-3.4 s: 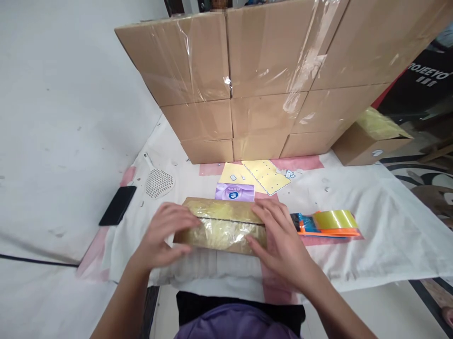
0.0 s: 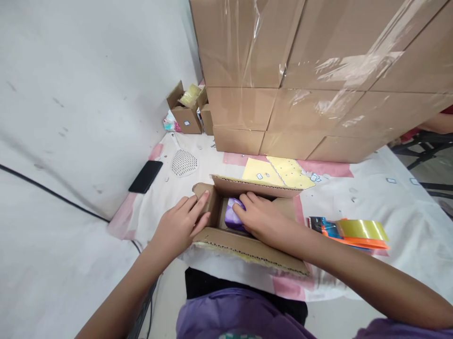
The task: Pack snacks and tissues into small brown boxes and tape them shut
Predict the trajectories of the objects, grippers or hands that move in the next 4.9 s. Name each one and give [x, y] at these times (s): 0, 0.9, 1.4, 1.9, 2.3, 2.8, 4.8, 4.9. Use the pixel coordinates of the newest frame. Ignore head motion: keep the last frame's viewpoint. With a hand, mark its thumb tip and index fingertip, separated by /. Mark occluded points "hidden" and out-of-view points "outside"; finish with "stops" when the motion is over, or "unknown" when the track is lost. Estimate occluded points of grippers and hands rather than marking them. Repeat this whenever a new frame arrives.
small brown box with taped flaps: [244, 231] [249, 216] [250, 217] [251, 223] [257, 215] [252, 208] [248, 195] [248, 195]
purple tissue pack: [236, 214] [239, 212] [239, 212] [245, 214] hidden hidden hidden hidden
orange and blue tape dispenser: [350, 233] [350, 233] [350, 233] [350, 233] [350, 233] [350, 233] hidden [328, 221]
left hand: [207, 213]/[209, 193] [208, 206]/[212, 189] [209, 207]/[214, 185] [204, 267]/[201, 196] [217, 207]/[225, 196] [249, 228]/[252, 203] [230, 213]/[232, 208] [233, 207]/[233, 203]
right hand: [249, 218]/[239, 211] [244, 202]/[239, 204] [249, 213]/[240, 217] [289, 204]/[295, 181] [296, 206]/[281, 209] [371, 253]/[380, 259] unknown

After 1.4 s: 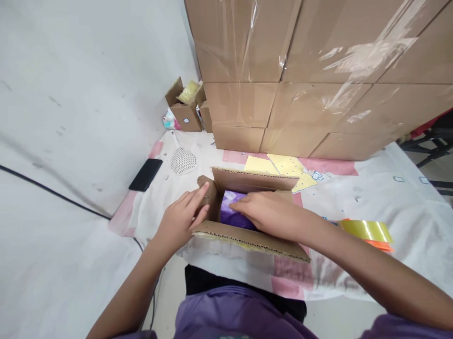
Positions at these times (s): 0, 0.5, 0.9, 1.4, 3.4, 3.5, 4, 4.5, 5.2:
small brown box with taped flaps: [248, 217] [248, 223] [254, 214] [250, 207] [246, 194] [246, 194] [246, 194] [248, 196] [243, 194]
orange and blue tape dispenser: [362, 234] [362, 234] [362, 234] [362, 234] hidden [330, 221] [326, 219] stops
strip of clear tape: hidden hidden hidden hidden [228, 209] [231, 208] [243, 222] [236, 190] hidden
left hand: [205, 206]/[210, 183] [199, 267]/[196, 195] [214, 206]/[221, 195] [246, 228]/[249, 202] [226, 212]/[229, 208] [230, 206]/[231, 202] [246, 227]/[249, 213] [228, 210]/[225, 188] [238, 209]/[243, 198]
right hand: [247, 212]/[237, 217] [288, 204]/[295, 180] [295, 206]/[280, 208] [374, 256]/[383, 263] unknown

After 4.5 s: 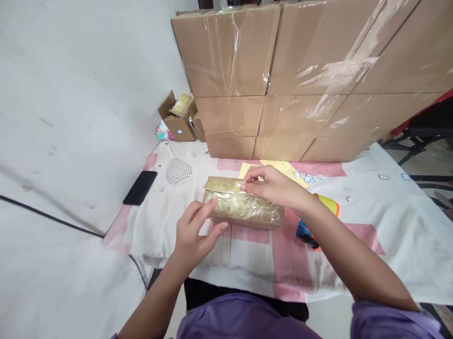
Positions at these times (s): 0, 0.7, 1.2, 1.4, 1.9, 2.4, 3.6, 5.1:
small brown box with taped flaps: [243, 203] [239, 201] [239, 198] [238, 198] [236, 201] [235, 201] [371, 178] [379, 153]
small white label sticker: hidden [310, 179] [315, 178] [323, 175] [277, 212] hidden hidden hidden
left hand: [223, 220]/[219, 199] [234, 218]/[238, 206] [236, 214]/[240, 203] [232, 214]/[238, 203] [227, 214]/[236, 203] [228, 214]/[236, 204] [337, 140]/[335, 125] unknown
right hand: [241, 185]/[247, 192] [315, 172]/[312, 174] [312, 178]/[312, 179] [322, 176]/[324, 175] [280, 211]/[275, 207] [279, 212]/[274, 210] [387, 231]/outside [183, 126]/[185, 112]

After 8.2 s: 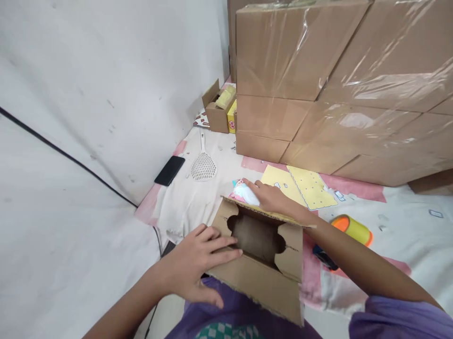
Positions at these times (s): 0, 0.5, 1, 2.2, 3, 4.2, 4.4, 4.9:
orange and blue tape dispenser: [345, 239] [345, 239] [345, 239] [345, 239] [334, 250] [351, 259] [333, 284] [355, 278]
small brown box with taped flaps: [256, 252] [250, 236] [252, 242] [257, 216] [251, 207] stops
pink and white wipes pack: [245, 193] [368, 158] [234, 220] hidden hidden hidden hidden hidden
strip of clear tape: hidden hidden hidden hidden hidden [320, 303] [309, 298] [282, 288]
left hand: [228, 308]/[242, 254] [218, 257]/[224, 215] [219, 239]/[219, 226] [236, 223]/[244, 209] [269, 249]/[276, 231] [320, 298]/[315, 314] [327, 315]/[310, 321] [285, 277]/[286, 277]
right hand: [250, 208]/[243, 181] [339, 193]/[378, 149] [251, 234]/[233, 197] [288, 228]/[280, 215] [332, 247]/[333, 243] [423, 272]/[373, 254] [392, 275]/[357, 291] [419, 287]/[382, 289]

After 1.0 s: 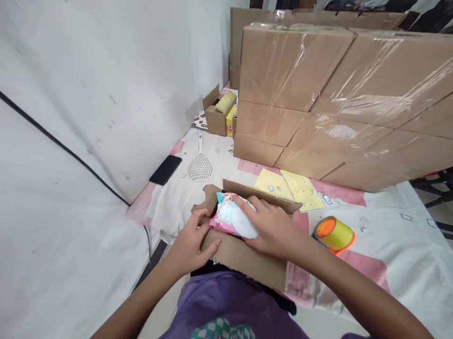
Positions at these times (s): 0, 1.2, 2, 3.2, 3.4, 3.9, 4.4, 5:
orange and blue tape dispenser: [333, 235] [333, 235] [323, 248] [335, 255] [318, 278] [337, 273] [329, 245] [328, 243]
small brown box with taped flaps: [248, 240] [253, 215] [248, 206] stops
strip of clear tape: hidden hidden hidden [310, 296] [300, 292] [276, 283] [256, 244] [254, 204]
left hand: [216, 237]/[217, 224] [234, 221]/[242, 208] [264, 246]/[272, 228] [310, 291]/[305, 307] [317, 306]/[301, 314] [279, 273]/[280, 273] [261, 228]/[257, 221] [225, 207]/[215, 190]
right hand: [248, 232]/[232, 196] [282, 226]/[276, 214] [321, 244]/[322, 242] [396, 265]/[356, 250] [371, 268]/[342, 284] [393, 278]/[363, 283] [347, 248]/[341, 244] [266, 198]/[267, 204]

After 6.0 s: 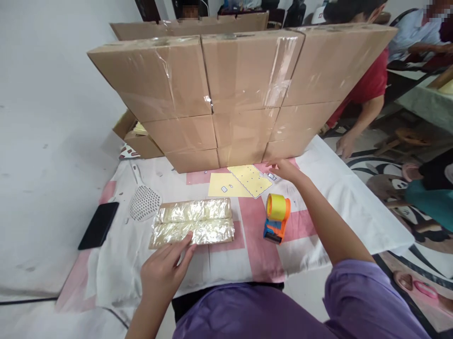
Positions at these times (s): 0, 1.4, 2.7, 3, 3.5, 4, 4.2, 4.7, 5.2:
small brown box with taped flaps: [193, 223] [192, 222] [183, 216] [180, 214] [308, 167] [345, 154] [330, 134] [321, 142] [321, 142]
small white label sticker: [273, 176] [237, 219] [226, 217] hidden hidden hidden hidden hidden hidden
left hand: [191, 245]/[191, 233] [188, 244]/[189, 231] [153, 236]/[145, 226] [151, 228]/[151, 228] [278, 143]/[273, 139] [347, 156]/[334, 147] [305, 162]/[300, 158] [125, 171]/[125, 173] [122, 138]/[123, 140]
right hand: [270, 169]/[266, 169] [237, 218]/[239, 214] [231, 236]/[238, 207] [218, 241]/[229, 192] [315, 216]/[400, 190] [338, 169]/[387, 163] [316, 148]/[351, 139] [195, 172]/[184, 162] [140, 140]/[150, 125]

